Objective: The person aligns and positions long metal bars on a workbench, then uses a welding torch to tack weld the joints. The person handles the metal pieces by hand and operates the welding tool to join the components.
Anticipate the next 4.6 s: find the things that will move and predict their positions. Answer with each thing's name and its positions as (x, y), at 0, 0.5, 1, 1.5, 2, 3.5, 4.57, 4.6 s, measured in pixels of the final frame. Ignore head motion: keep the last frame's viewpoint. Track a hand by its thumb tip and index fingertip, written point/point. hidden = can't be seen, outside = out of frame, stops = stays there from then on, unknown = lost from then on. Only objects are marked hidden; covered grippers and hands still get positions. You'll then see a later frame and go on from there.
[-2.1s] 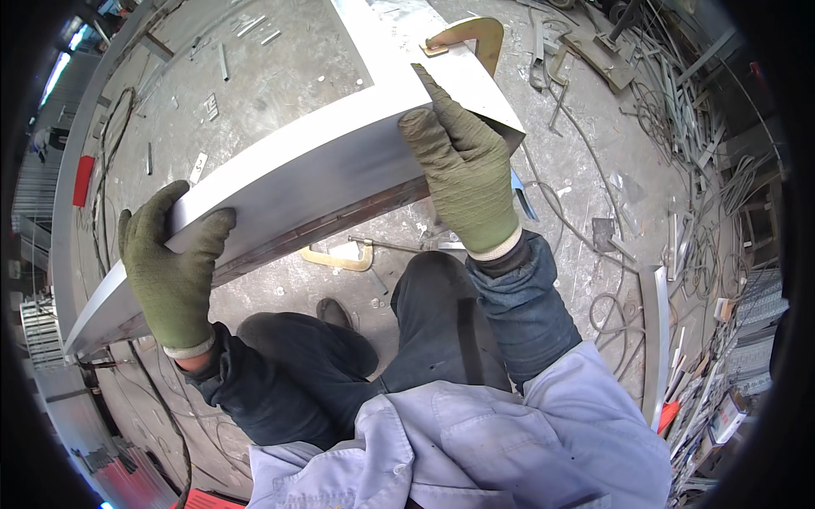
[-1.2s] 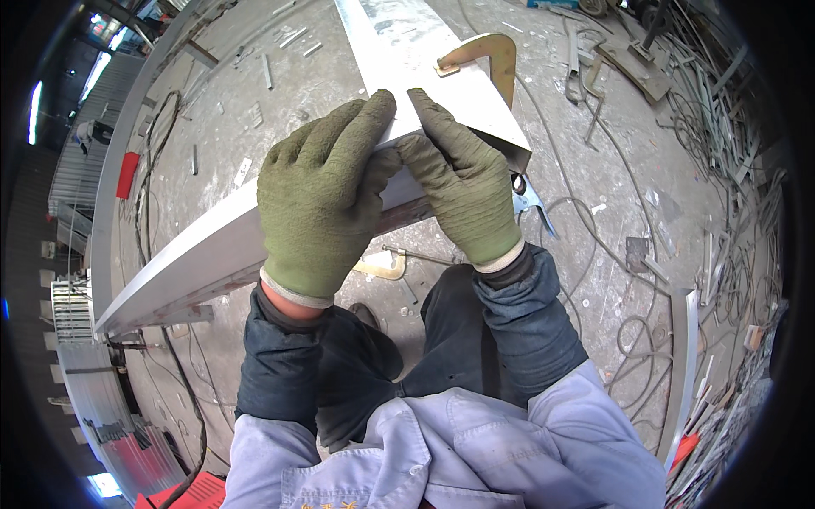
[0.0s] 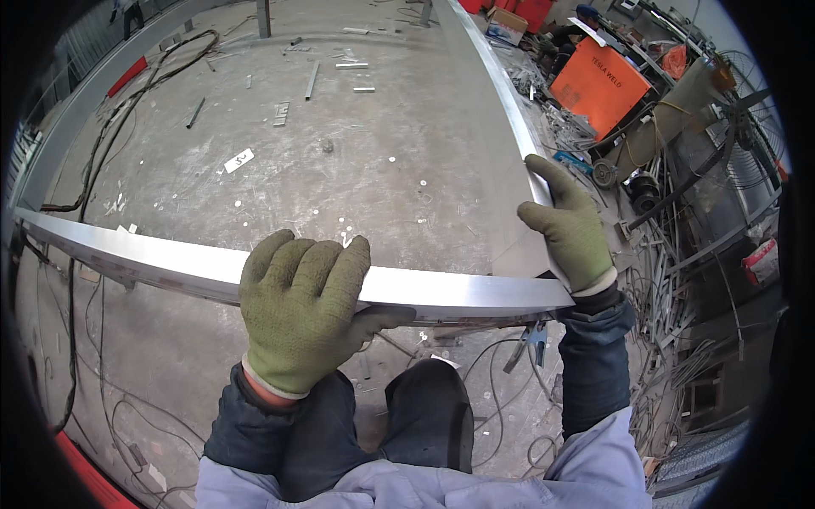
shorter mitered silver metal bar: (267, 276) (279, 272) (283, 261) (285, 263) (264, 246) (215, 238) (225, 244) (223, 244)
long silver metal bar: (474, 57) (462, 62) (479, 90) (479, 98) (474, 85) (403, 193) (426, 213) (425, 212)
left hand: (399, 320)/(359, 246) (341, 309)/(305, 233) (329, 298)/(292, 218) (330, 300)/(288, 216) (301, 280)/(278, 216) (468, 291)/(474, 230) (478, 297)/(480, 239) (478, 298)/(479, 239)
right hand: (524, 211)/(527, 163) (487, 201)/(488, 158) (478, 194)/(483, 154) (478, 197)/(479, 159) (466, 188)/(473, 154) (448, 166)/(459, 138) (468, 171)/(472, 142) (468, 171)/(472, 142)

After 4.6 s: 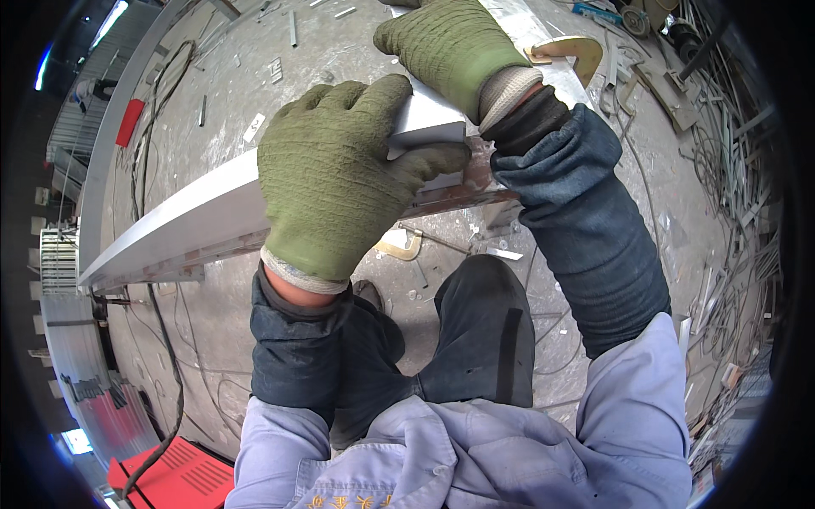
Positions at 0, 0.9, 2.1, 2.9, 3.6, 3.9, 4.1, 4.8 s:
shorter mitered silver metal bar: (232, 204) (250, 204) (248, 274) (243, 303) (197, 250) stops
long silver metal bar: (427, 97) outside (418, 7) outside stops
left hand: (440, 162)/(398, 91) (444, 161)/(403, 95) (357, 181)/(384, 123) (188, 263)/(204, 283) (234, 413)/(240, 419) (259, 487)/(270, 493) (252, 479)/(261, 477) (246, 492)/(264, 491)
right hand: (382, 29)/(388, 2) (401, 33)/(394, 1) (461, 165)/(474, 166) (542, 194)/(554, 198) (501, 179)/(521, 168) (493, 182)/(513, 160) (492, 190)/(507, 182) (339, 59)/(379, 77)

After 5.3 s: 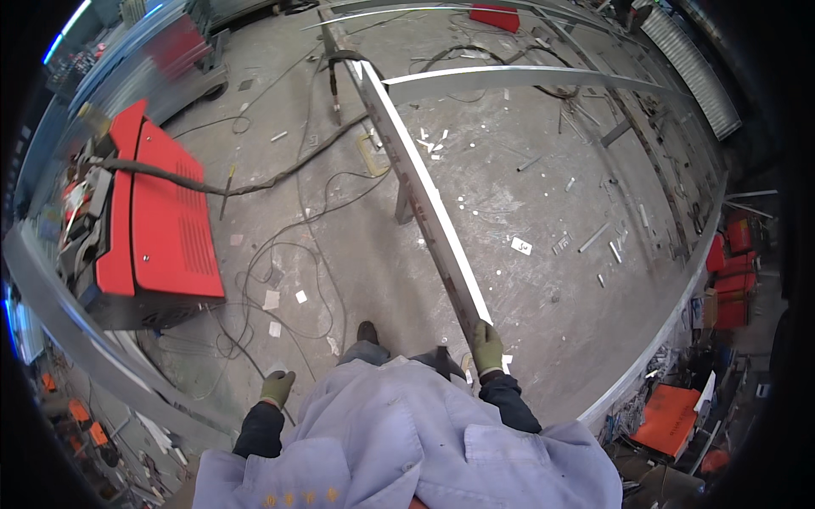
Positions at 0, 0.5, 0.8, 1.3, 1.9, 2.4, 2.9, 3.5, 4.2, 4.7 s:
long silver metal bar: (548, 76) (548, 76) (548, 76) (548, 76) (548, 76) (548, 76) (548, 76) (497, 119) (486, 112) (487, 98)
left hand: (290, 374)/(283, 374) (267, 302)/(265, 306) (258, 286)/(259, 289) (226, 216)/(225, 220) (237, 124)/(235, 136) (240, 104)/(238, 113) (230, 99)/(228, 107) (242, 85)/(240, 93) stops
right hand: (477, 321)/(477, 321) (430, 215)/(433, 222) (413, 137)/(417, 147) (399, 98)/(405, 117) (392, 73)/(412, 75) (361, 105)/(368, 105) (351, 86)/(360, 88) (390, 105)/(400, 124) (382, 105)/(387, 118) (378, 91)/(384, 103)

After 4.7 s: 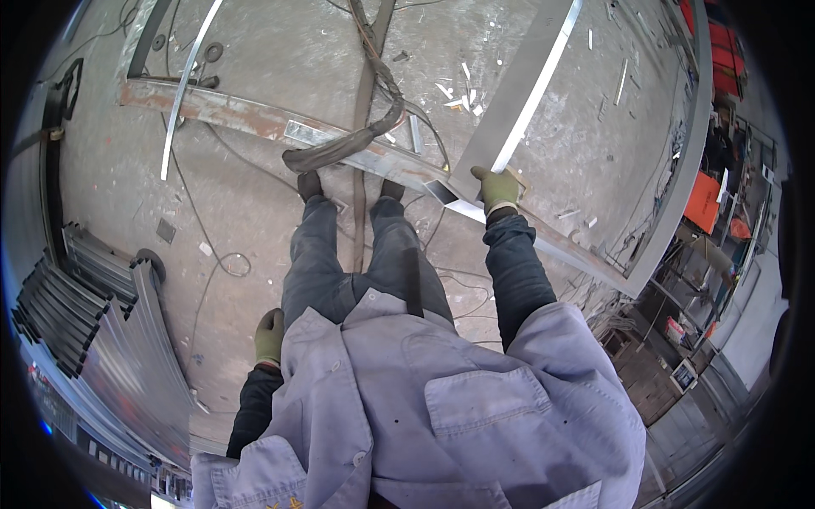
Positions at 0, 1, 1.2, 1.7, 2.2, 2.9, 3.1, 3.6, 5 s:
long silver metal bar: (550, 38) (531, 29) (527, 30) (484, 81) (445, 128) (446, 143) (447, 144) (441, 147) (436, 172)
left hand: (279, 311)/(279, 309) (277, 312)/(277, 310) (278, 307)/(275, 302) (425, 233)/(396, 209) (454, 203)/(428, 180) (459, 198)/(432, 181) (460, 198)/(431, 180) (456, 197)/(430, 185) (452, 209)/(424, 189)
right hand: (472, 168)/(482, 171) (450, 154)/(469, 160) (447, 154)/(466, 160) (462, 104)/(481, 101) (465, 108)/(474, 101) (466, 114)/(477, 107) (468, 115)/(481, 109) (466, 120)/(477, 110) (464, 132)/(477, 122)

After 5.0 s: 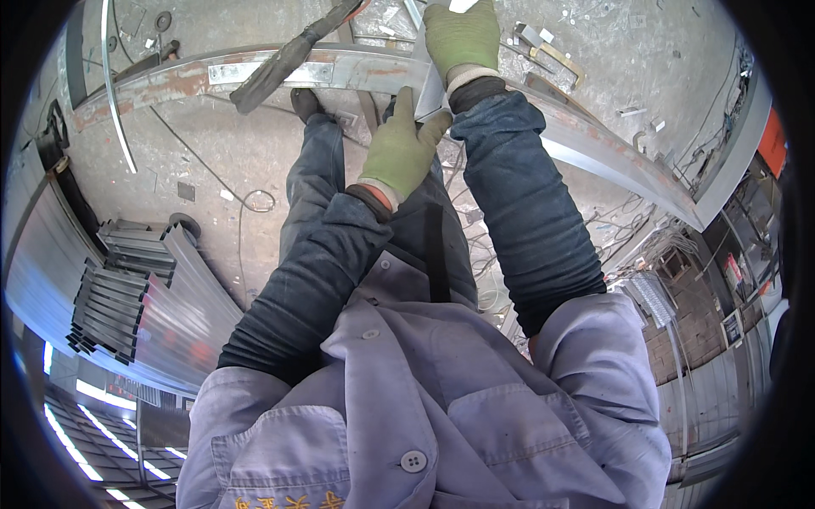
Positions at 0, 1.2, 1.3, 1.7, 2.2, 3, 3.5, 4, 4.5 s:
shorter mitered silver metal bar: (599, 160) (590, 159) (588, 157) (589, 158) (594, 158) (588, 159) (584, 156) (585, 153) (578, 155)
long silver metal bar: (430, 64) (423, 29) (419, 30) (417, 30) (413, 19) (398, 11) (398, 13) (405, 18) (396, 20)
left hand: (446, 116)/(407, 92) (393, 117)/(388, 74) (389, 118)/(389, 73) (389, 119)/(384, 70) (395, 119)/(393, 66) (408, 91)/(421, 70) (411, 89)/(416, 50) (398, 110)/(397, 35) (383, 77)/(379, 64)
right hand: (443, 2)/outside (455, 120)/(457, 90) (455, 120)/(457, 90) (451, 120)/(455, 91) (448, 122)/(449, 92) (448, 108)/(444, 97) (448, 107)/(442, 96) (443, 118)/(447, 99) (442, 122)/(446, 98)

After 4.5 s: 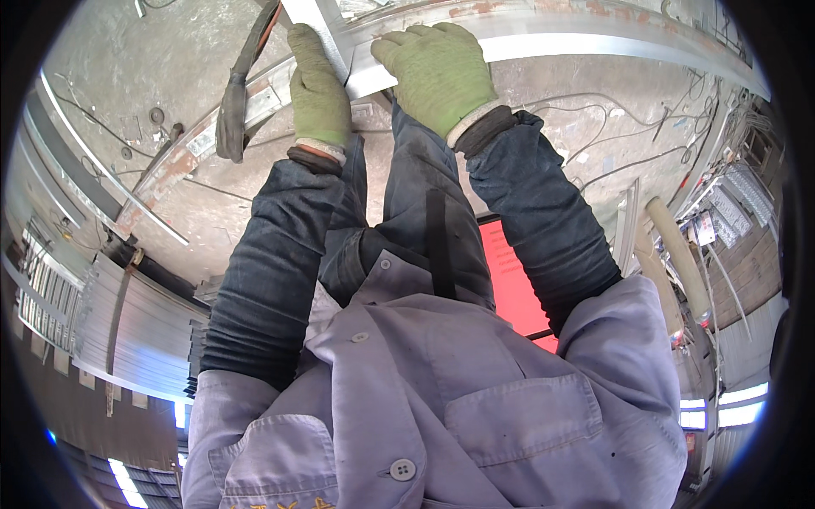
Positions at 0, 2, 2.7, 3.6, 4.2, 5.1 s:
shorter mitered silver metal bar: (593, 41) (658, 44) stops
welding torch with wrapped hose: (230, 143) (258, 160) (302, 256) (472, 270) (391, 264) (90, 77)
left hand: (324, 69)/(318, 58) (239, 173)/(234, 168) (219, 286)/(227, 281) (254, 301)/(275, 291) (261, 358)/(236, 293) (136, 174)/(139, 173)
right hand: (400, 79)/(388, 52) (348, 213)/(345, 181) (356, 208)/(366, 189) (477, 256)/(462, 255) (236, 475)/(220, 387) (625, 147)/(603, 122)

